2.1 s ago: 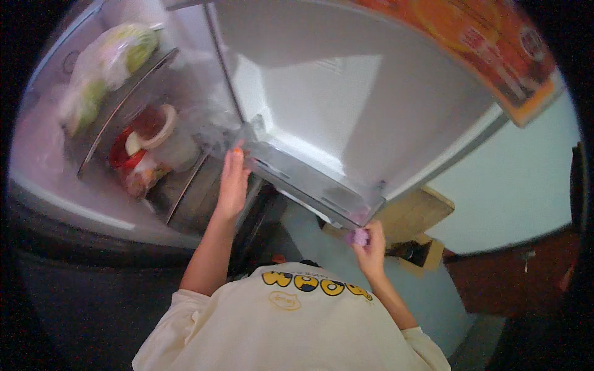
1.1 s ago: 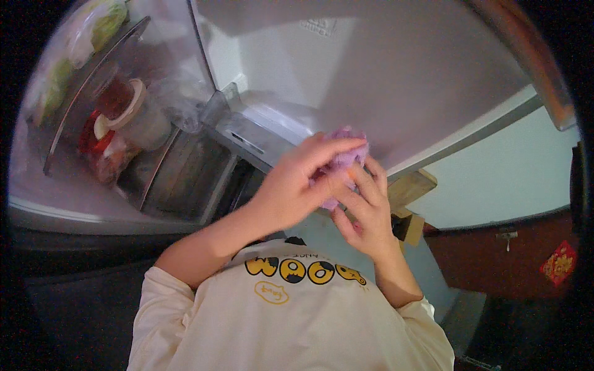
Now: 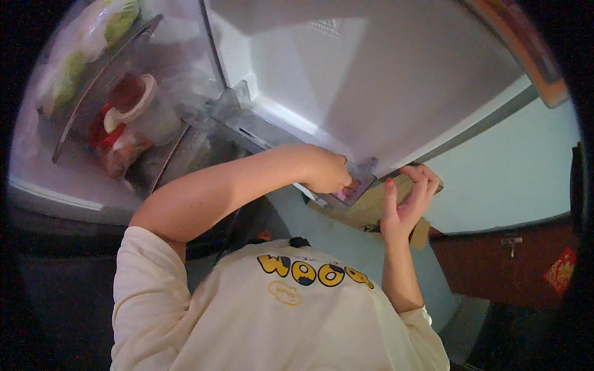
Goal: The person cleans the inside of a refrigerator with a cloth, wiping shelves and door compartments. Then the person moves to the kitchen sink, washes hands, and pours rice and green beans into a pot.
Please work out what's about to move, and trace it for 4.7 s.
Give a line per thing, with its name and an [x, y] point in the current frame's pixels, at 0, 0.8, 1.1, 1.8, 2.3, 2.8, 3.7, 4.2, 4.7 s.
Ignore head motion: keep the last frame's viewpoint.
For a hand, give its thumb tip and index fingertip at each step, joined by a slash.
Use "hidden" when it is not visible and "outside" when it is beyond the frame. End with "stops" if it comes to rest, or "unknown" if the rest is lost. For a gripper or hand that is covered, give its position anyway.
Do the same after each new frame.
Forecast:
purple cleaning cloth: [349, 190] [313, 164] [247, 122] [231, 75] [244, 128] [286, 151] [333, 186] [232, 123] [214, 95]
refrigerator door: [362, 79] [352, 77] [343, 70] [348, 74] [353, 76] [347, 73] [339, 73] [347, 78] [347, 71]
left hand: [334, 190]/[335, 189] [299, 165]/[303, 172] [249, 112]/[243, 112] [199, 95]/[207, 88] [235, 124]/[245, 114] [270, 144]/[283, 133] [317, 174]/[333, 172] [221, 124]/[231, 113] [210, 102]/[222, 94]
right hand: [393, 181]/[404, 171] [396, 144]/[436, 139] [398, 138]/[434, 133] [401, 134]/[435, 128] [384, 145]/[439, 142] [382, 163]/[430, 141] [381, 162]/[428, 138] [381, 164]/[429, 140] [385, 158]/[431, 133]

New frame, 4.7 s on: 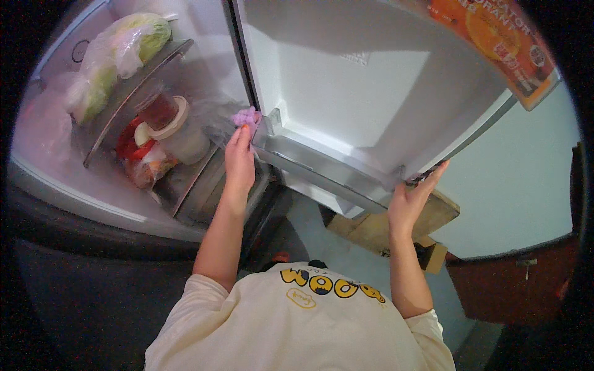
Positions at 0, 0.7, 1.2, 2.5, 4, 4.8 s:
purple cleaning cloth: [247, 120] [254, 165] [327, 189] [387, 203] [387, 197] [361, 187]
refrigerator door: [371, 102] [362, 103] [368, 103] [414, 122] [373, 111] [376, 104]
clear plastic shelf bin: [323, 167] [323, 167] [323, 167] [360, 175] [320, 178] [320, 177]
left hand: [243, 126]/[254, 119] [258, 168]/[262, 166] [323, 197]/[327, 193] [353, 200]/[362, 191] [360, 203]/[361, 188] [364, 202]/[363, 187]
right hand: [406, 185]/[448, 160] [403, 186]/[444, 161] [403, 184]/[444, 161] [373, 211]/[383, 201] [376, 196]/[369, 190] [394, 184]/[391, 181]

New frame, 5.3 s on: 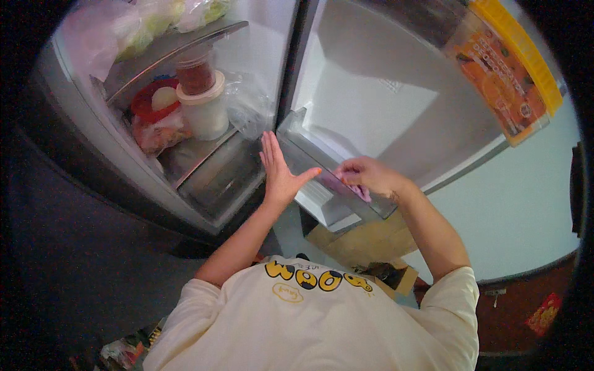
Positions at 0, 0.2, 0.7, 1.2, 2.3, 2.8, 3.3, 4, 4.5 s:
purple cleaning cloth: [351, 182] [303, 143] [297, 127] [323, 162] [358, 190] [344, 145] [441, 230] [426, 206] [426, 203]
refrigerator door: [394, 116] [395, 111] [390, 107] [393, 119] [393, 120] [394, 116] [394, 116] [404, 127] [405, 127]
small clear jar with red contents: [195, 73] [195, 73] [195, 73] [195, 73] [195, 73] [195, 73] [195, 73] [211, 67] [308, 99]
left hand: [320, 170]/[273, 131] [317, 173]/[271, 132] [315, 173]/[277, 133] [312, 171]/[274, 132] [308, 170]/[272, 133] [295, 162]/[265, 130] [237, 89]/[193, 82] [233, 75]/[191, 68] [317, 127]/[293, 85]
right hand: [342, 180]/[338, 181] [297, 135]/[294, 135] [291, 118]/[289, 120] [317, 161]/[313, 163] [369, 208]/[365, 206] [353, 149]/[352, 139] [453, 230]/[455, 220] [415, 193]/[434, 185] [416, 187]/[435, 181]

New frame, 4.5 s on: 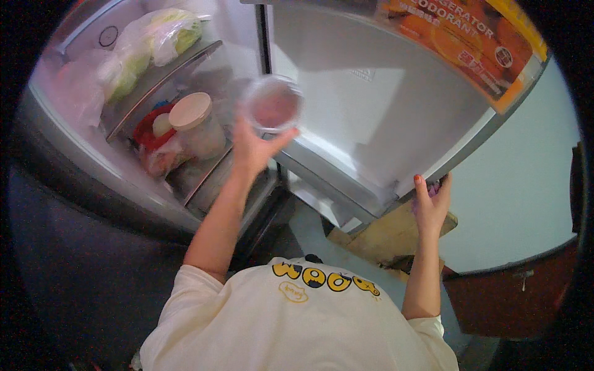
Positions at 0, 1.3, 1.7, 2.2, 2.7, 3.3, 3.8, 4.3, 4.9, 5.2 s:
purple cleaning cloth: [431, 190] [431, 197] [429, 195] [420, 188] [429, 188] [435, 188] [440, 188] [426, 187] [424, 189] [430, 203]
refrigerator door: [381, 111] [368, 95] [380, 107] [376, 97] [381, 102] [374, 96] [374, 96] [373, 94] [387, 97] [388, 77]
small clear jar with red contents: [273, 106] [299, 131] [299, 131] [299, 131] [306, 128] [336, 152] stops
white tub with cream lid: [198, 127] [194, 118] [211, 126] [372, 144] [382, 168] stops
left hand: [293, 131]/[260, 94] [216, 117]/[170, 114] [240, 146]/[162, 131] [380, 169]/[349, 118] [321, 133]/[297, 103] [274, 104]/[280, 100] [263, 125]/[271, 124] [317, 168]/[318, 154] [320, 158]/[316, 139] [291, 195]/[283, 178]
right hand: [416, 175]/[437, 165] [424, 180]/[439, 171] [421, 175]/[437, 167] [408, 171]/[432, 161] [419, 171]/[437, 162] [424, 172]/[438, 161] [427, 174]/[437, 165] [416, 173]/[435, 161] [419, 172]/[437, 158] [440, 181]/[444, 170]

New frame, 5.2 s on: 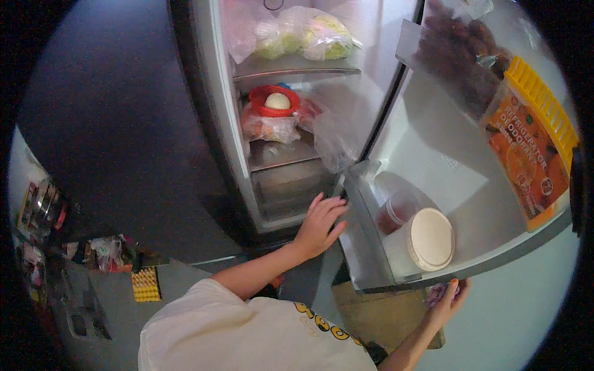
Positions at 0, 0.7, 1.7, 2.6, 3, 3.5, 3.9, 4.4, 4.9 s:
purple cleaning cloth: [440, 294] [386, 321] [201, 283] hidden hidden hidden hidden hidden hidden
refrigerator door: [459, 172] [465, 225] [163, 67] hidden hidden hidden hidden hidden hidden
left hand: [343, 224]/[346, 208] [248, 286]/[249, 282] [169, 339]/[167, 336] unknown
right hand: [458, 279]/[466, 273] [384, 303]/[402, 303] [207, 260]/[207, 248] unknown

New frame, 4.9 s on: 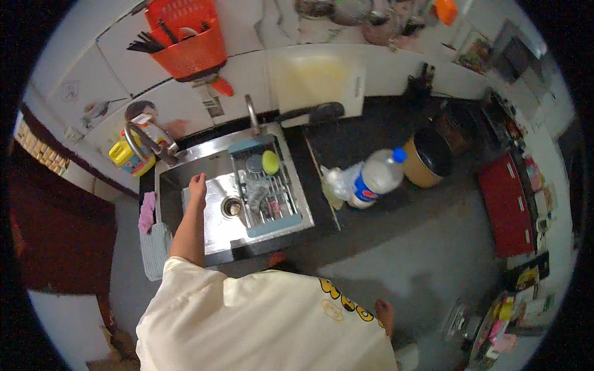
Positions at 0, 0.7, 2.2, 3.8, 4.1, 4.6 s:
left hand: [206, 172]/[204, 175] [183, 130]/[171, 132] [164, 180]/[177, 182] [205, 221]/[205, 217] [190, 194]/[206, 191] [361, 194]/[355, 158]
right hand: [380, 303]/[378, 301] [345, 257]/[345, 253] [164, 178]/[170, 180] [232, 213]/[230, 210] [212, 183]/[197, 185] [395, 147]/[406, 143]

